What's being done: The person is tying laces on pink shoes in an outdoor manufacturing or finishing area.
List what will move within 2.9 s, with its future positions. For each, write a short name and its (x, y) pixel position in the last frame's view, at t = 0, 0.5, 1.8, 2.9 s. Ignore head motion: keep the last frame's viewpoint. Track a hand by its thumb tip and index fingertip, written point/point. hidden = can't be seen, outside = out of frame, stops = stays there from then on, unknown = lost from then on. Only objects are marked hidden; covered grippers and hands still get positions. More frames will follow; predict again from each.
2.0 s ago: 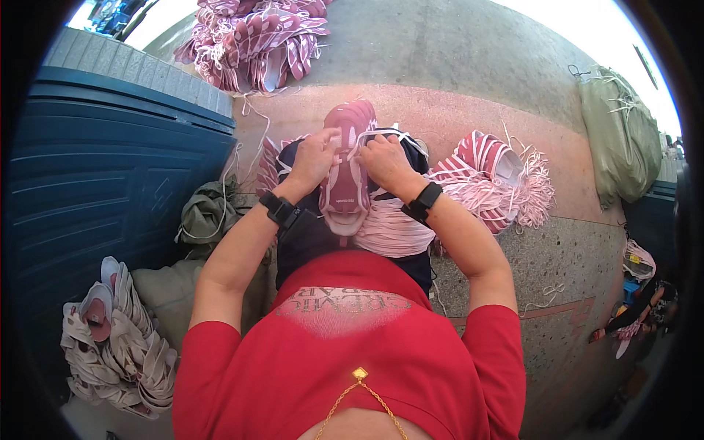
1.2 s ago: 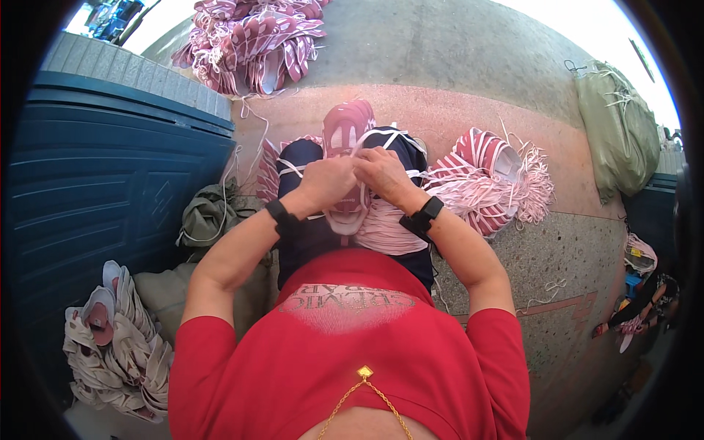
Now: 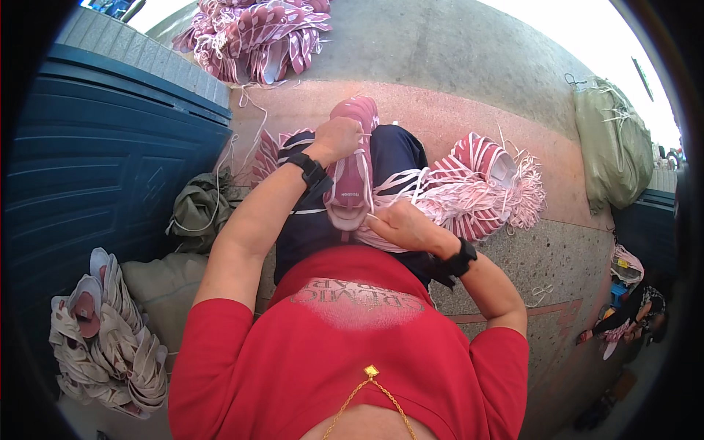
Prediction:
pale pink shoelace: (362, 158) (336, 156) (348, 147) (358, 154)
left hand: (359, 136)/(357, 135) (322, 157)/(324, 157) (340, 162)/(336, 154) (390, 199)/(393, 191)
right hand: (372, 223)/(383, 229) (343, 157)/(347, 147) (346, 160)/(347, 161) (415, 146)/(408, 157)

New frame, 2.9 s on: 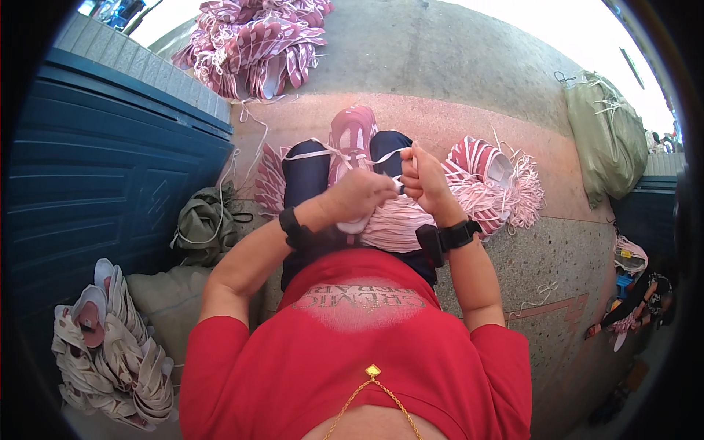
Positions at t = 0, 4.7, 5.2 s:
left hand: (391, 199)/(394, 191) (273, 138)/(280, 142) (321, 169)/(324, 171)
right hand: (412, 148)/(406, 158) (392, 177)/(390, 178) (370, 167)/(369, 164)

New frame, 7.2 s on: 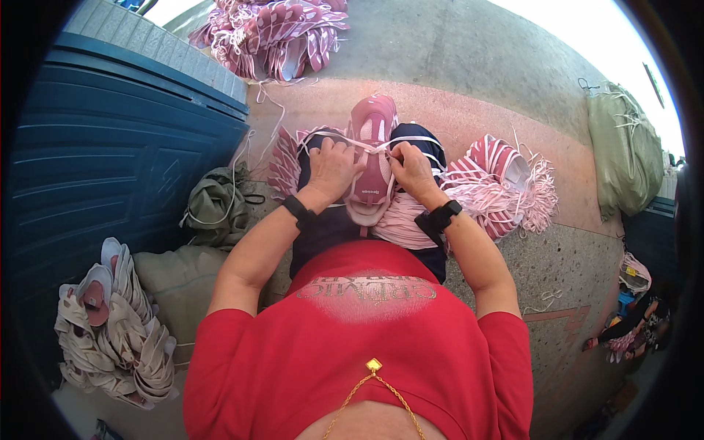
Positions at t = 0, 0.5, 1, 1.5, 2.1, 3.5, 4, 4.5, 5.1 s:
pale pink shoelace: (373, 148) (378, 147) (381, 143) (382, 142) (383, 142) (381, 147) (409, 166) (386, 156) (365, 143)
left hand: (357, 163)/(353, 154) (383, 163)/(374, 161) (384, 159)/(376, 157) (383, 158)/(379, 153) (380, 157)/(375, 154) (370, 143)/(359, 147) (380, 142)/(374, 138) (359, 139)/(360, 135) (352, 142)/(349, 139)
right hand: (393, 160)/(394, 156) (394, 159)/(400, 157) (391, 158)/(398, 156) (392, 159)/(399, 154) (390, 160)/(394, 153) (374, 182)/(375, 176) (611, 117)/(601, 112) unknown

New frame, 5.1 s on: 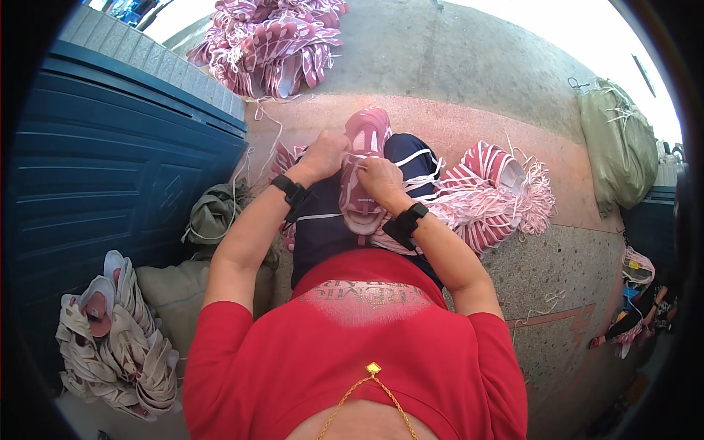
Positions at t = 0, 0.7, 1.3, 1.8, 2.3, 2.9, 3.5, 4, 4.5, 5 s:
pale pink shoelace: (360, 155) (357, 155) (362, 158) (370, 164) (366, 166) (362, 163) (364, 161) (365, 161) (375, 163) (369, 156)
left hand: (347, 154)/(345, 152) (340, 156)/(336, 159) (373, 152)/(370, 145) (94, 127)/(98, 131) (318, 153)/(322, 159) (338, 171)/(338, 173) (345, 163)/(339, 165) (352, 177)/(342, 166) (366, 170)/(360, 163) (382, 137)/(377, 128)

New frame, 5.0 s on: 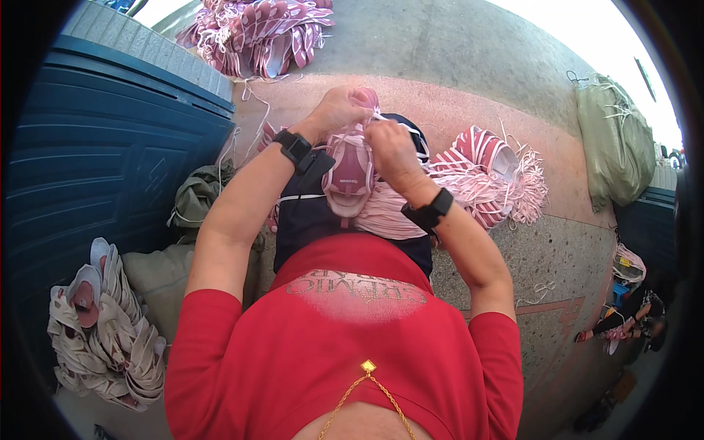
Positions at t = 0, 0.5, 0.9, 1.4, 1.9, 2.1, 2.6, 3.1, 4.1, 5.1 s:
pale pink shoelace: (355, 135) (358, 144) (349, 138) (347, 140) (352, 138) (343, 143) (350, 146) stops
left hand: (369, 116)/(365, 107) (337, 132)/(342, 124) (330, 144)/(325, 145) (306, 132)/(305, 130) (304, 80)/(307, 96) (102, 100)/(110, 103) (301, 133)/(308, 137) (319, 159)/(321, 155) (329, 166)/(325, 153) (345, 151)/(340, 148)

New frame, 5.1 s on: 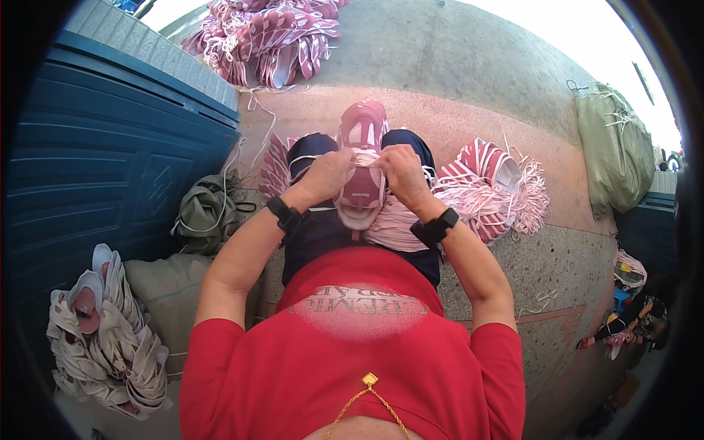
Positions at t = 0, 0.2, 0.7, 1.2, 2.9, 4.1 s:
left hand: (355, 164)/(350, 161) (351, 172)/(345, 172) (355, 176)/(352, 175) (359, 172)/(360, 163) (356, 188)/(348, 187) (305, 166)/(303, 163)
right hand: (383, 155)/(382, 154) (548, 109)/(531, 110) (372, 180)/(380, 170) (371, 179)/(372, 166) (368, 177)/(369, 175) (381, 146)/(379, 149)

